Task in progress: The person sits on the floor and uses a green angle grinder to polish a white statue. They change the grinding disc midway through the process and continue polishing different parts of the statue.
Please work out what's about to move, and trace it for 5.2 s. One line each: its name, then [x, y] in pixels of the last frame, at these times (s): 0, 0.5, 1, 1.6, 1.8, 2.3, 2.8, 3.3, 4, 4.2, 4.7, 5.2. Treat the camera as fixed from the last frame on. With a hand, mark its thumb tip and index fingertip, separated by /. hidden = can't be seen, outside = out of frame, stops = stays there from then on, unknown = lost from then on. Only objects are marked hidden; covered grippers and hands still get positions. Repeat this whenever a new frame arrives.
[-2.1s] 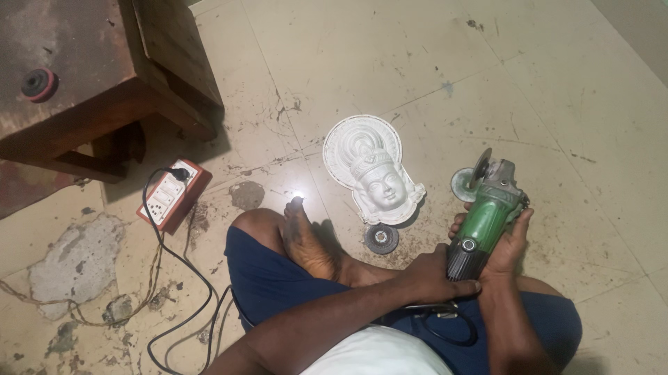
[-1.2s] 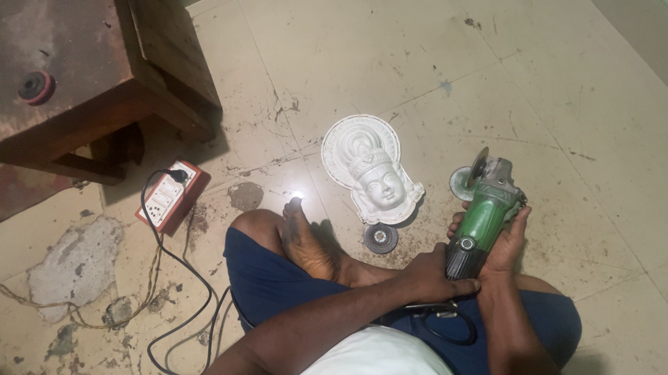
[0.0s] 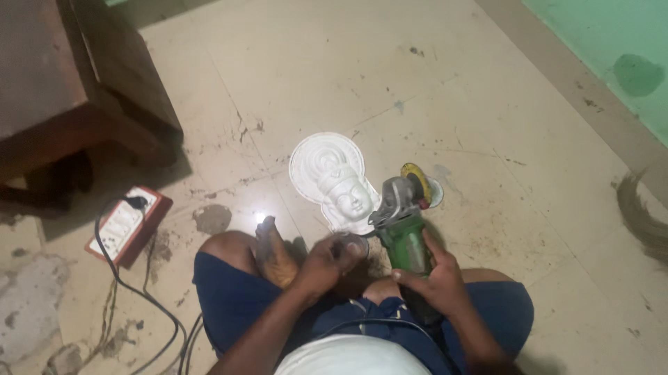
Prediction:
green angle grinder: [405, 243] [363, 264] [371, 287] [375, 287] [378, 287] [376, 283] [380, 280] [379, 281] [381, 278] [379, 279] [388, 280] [390, 248]
grey grinding disc with yellow back: [416, 184] [363, 217] [363, 239] [362, 238] [361, 237] [360, 236] [371, 230] [368, 233] [385, 231] [421, 210] stops
small metal lock nut: hidden [360, 216] hidden hidden hidden [350, 234] [362, 230] [359, 231] hidden hidden hidden hidden
left hand: [366, 255]/[365, 239] [366, 253]/[356, 235] [374, 274]/[369, 239] [371, 275]/[363, 241] [373, 273]/[370, 246] [368, 269]/[371, 242] [372, 265]/[375, 238] [372, 268]/[376, 241] [371, 268]/[374, 241] [370, 268]/[373, 241] [366, 273]/[371, 241] [122, 143]/[84, 126]
right hand: [394, 273]/[416, 224] [363, 289]/[372, 249] [342, 246]/[347, 204] [345, 219]/[350, 211] [326, 240]/[323, 229] [350, 231]/[362, 222] [361, 234]/[370, 229] [356, 238]/[362, 224] [398, 231]/[396, 232] [432, 217]/[432, 218] [368, 248]/[376, 250] [292, 251]/[289, 246]

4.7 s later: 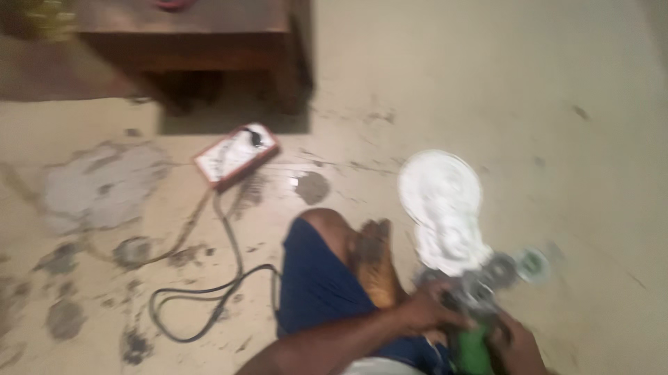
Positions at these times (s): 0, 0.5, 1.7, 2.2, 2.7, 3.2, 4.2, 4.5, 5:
green angle grinder: [475, 335] [483, 303] [486, 340] [487, 340] [484, 345] [486, 356] [491, 351] stops
pink polishing disc: [173, 3] [173, 3] [507, 291] [491, 290] [486, 291] [494, 296] [500, 295] stops
left hand: [469, 323]/[476, 289] [296, 73]/[273, 38] [515, 286]/[509, 284] [473, 259]/[466, 251] [479, 329]/[486, 301] [478, 332]/[488, 304] [489, 333]/[494, 305] stops
right hand: [461, 290]/[461, 294] [379, 251]/[369, 241] [469, 340]/[480, 318] [470, 341]/[481, 321] [493, 333]/[520, 317] [485, 313]/[520, 283] [511, 310]/[507, 291] [529, 326]/[511, 294] [512, 305]/[504, 291]

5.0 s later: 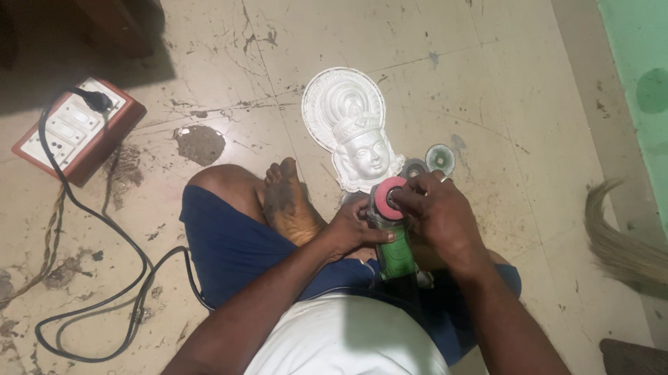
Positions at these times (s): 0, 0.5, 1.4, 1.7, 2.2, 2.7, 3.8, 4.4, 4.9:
right hand: [404, 207]/[394, 197] [395, 201]/[406, 195] [413, 193]/[407, 168] [422, 205]/[405, 180] [415, 214]/[399, 198] [408, 216]/[393, 200] [410, 203]/[397, 171] [418, 195]/[405, 164] [416, 208]/[396, 186]

